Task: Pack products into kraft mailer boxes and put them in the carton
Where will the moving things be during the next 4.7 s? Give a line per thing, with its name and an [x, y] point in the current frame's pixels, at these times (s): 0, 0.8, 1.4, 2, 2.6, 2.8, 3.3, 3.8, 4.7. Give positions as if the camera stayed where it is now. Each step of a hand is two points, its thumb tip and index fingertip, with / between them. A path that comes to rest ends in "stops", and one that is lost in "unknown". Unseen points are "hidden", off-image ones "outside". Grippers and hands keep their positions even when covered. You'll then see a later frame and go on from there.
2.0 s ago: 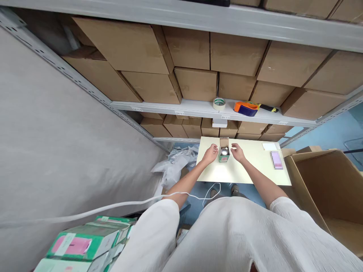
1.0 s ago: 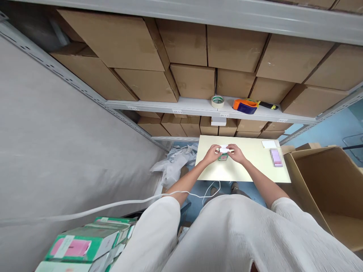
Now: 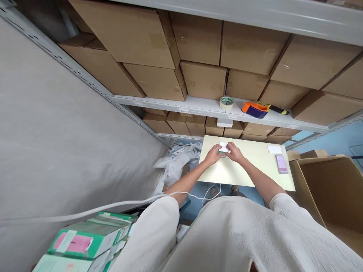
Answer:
small green and white product box: [223, 150] [210, 137] [213, 138] stops
orange and blue tape dispenser: [255, 110] [255, 110] [253, 111] [259, 127] [270, 162] [271, 167] stops
left hand: [220, 154]/[223, 148] [208, 144]/[209, 136] [224, 147]/[228, 144] [241, 152]/[244, 149] [256, 162]/[258, 160] [256, 163]/[259, 162] [254, 164]/[257, 163] [243, 161]/[245, 160] [221, 214]/[219, 208]
right hand: [226, 153]/[227, 149] [213, 140]/[212, 136] [257, 115]/[259, 108] [260, 134]/[262, 130] [269, 167]/[271, 165] [270, 169]/[271, 169] [268, 173]/[269, 172] [263, 165]/[261, 164] [225, 193]/[225, 194]

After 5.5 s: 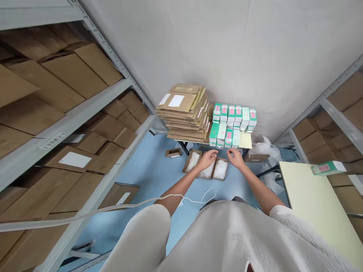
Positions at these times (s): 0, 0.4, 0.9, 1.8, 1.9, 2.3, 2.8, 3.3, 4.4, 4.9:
kraft mailer box with white labels: [178, 100] [178, 100] [177, 103] [181, 99] [183, 97] [214, 103] [280, 151] [322, 189] [314, 195] [308, 196]
left hand: [216, 156]/[219, 153] [197, 140]/[199, 138] [172, 118]/[176, 114] [168, 107]/[177, 102] [170, 106]/[178, 101] [202, 114]/[211, 111] [271, 160]/[282, 164] [306, 190]/[321, 200] [301, 186]/[306, 190] [295, 188]/[295, 191]
right hand: [228, 152]/[227, 154] [211, 135]/[210, 136] [185, 115]/[184, 112] [182, 109]/[177, 102] [184, 108]/[179, 101] [214, 120]/[211, 110] [282, 173]/[280, 162] [319, 209]/[320, 197] [323, 208]/[327, 207] [315, 204]/[327, 209]

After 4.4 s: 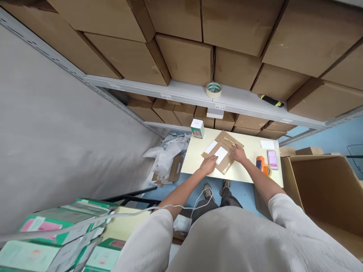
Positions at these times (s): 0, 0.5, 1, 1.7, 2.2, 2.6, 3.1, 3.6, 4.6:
kraft mailer box with white labels: [222, 151] [222, 150] [225, 151] [225, 148] [228, 151] [229, 153] [230, 146] stops
left hand: [215, 163]/[218, 157] [215, 166]/[217, 164] [215, 165]/[218, 159] [213, 152]/[214, 148] [213, 150]/[212, 142] [212, 150]/[214, 144] [215, 148]/[215, 142] stops
right hand: [232, 152]/[232, 146] [229, 150]/[232, 141] [231, 156]/[241, 151] [237, 152]/[240, 149] unknown

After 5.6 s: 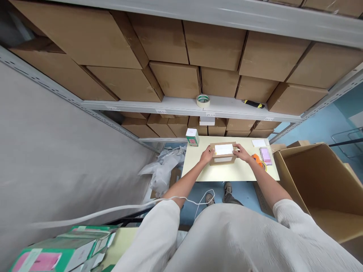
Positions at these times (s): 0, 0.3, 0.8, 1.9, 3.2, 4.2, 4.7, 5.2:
orange and blue tape dispenser: [259, 161] [259, 161] [259, 161] [257, 163] [230, 143] [232, 143] [230, 144] [230, 145]
left hand: [215, 148]/[211, 146] [216, 149]/[214, 146] [216, 151]/[213, 148] [221, 156]/[222, 152] [218, 155]/[221, 151] [222, 141]/[220, 142] [220, 146]/[215, 140] [208, 145]/[202, 140]
right hand: [232, 152]/[233, 147] [233, 154]/[235, 149] [234, 155]/[234, 150] [253, 168]/[255, 165] [236, 143]/[232, 141] [236, 150]/[236, 144] stops

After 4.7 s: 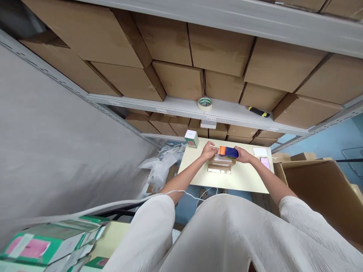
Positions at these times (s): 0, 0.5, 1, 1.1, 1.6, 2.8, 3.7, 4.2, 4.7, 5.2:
orange and blue tape dispenser: [229, 152] [227, 153] [222, 152] [222, 151] [220, 151] [224, 153] [250, 158] [258, 159] [251, 159] [243, 156]
left hand: [218, 152]/[214, 146] [206, 150]/[200, 144] [205, 152]/[199, 148] [206, 153]/[200, 148] [210, 155]/[206, 151] [215, 163]/[218, 147] stops
right hand: [233, 159]/[234, 154] [234, 158]/[233, 154] [232, 158]/[229, 153] [232, 158]/[229, 153] [231, 158]/[228, 152] [232, 157]/[228, 152] [257, 163]/[255, 158] [264, 164]/[262, 159] [259, 163]/[255, 158] [247, 160]/[244, 154]

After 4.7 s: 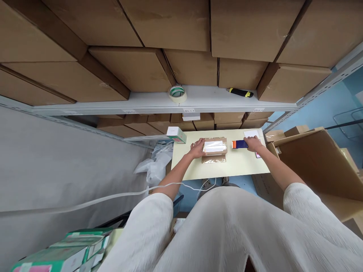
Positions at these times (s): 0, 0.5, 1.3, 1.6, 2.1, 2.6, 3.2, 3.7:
orange and blue tape dispenser: [241, 144] [233, 142] [230, 143] [231, 143] [238, 147] [240, 146] [241, 148] [242, 150]
left hand: [206, 155]/[206, 139] [207, 155]/[207, 139] [207, 154]/[207, 139] [207, 154]/[207, 139] [207, 154]/[207, 138] [207, 154]/[207, 139] [208, 155]/[206, 139] [209, 143]/[203, 139]
right hand: [250, 147]/[245, 142] [237, 146]/[234, 140] [234, 144]/[232, 140] [233, 146]/[232, 141] [237, 150]/[241, 147] [241, 150]/[243, 146] [239, 151]/[242, 147] [216, 142]/[223, 139]

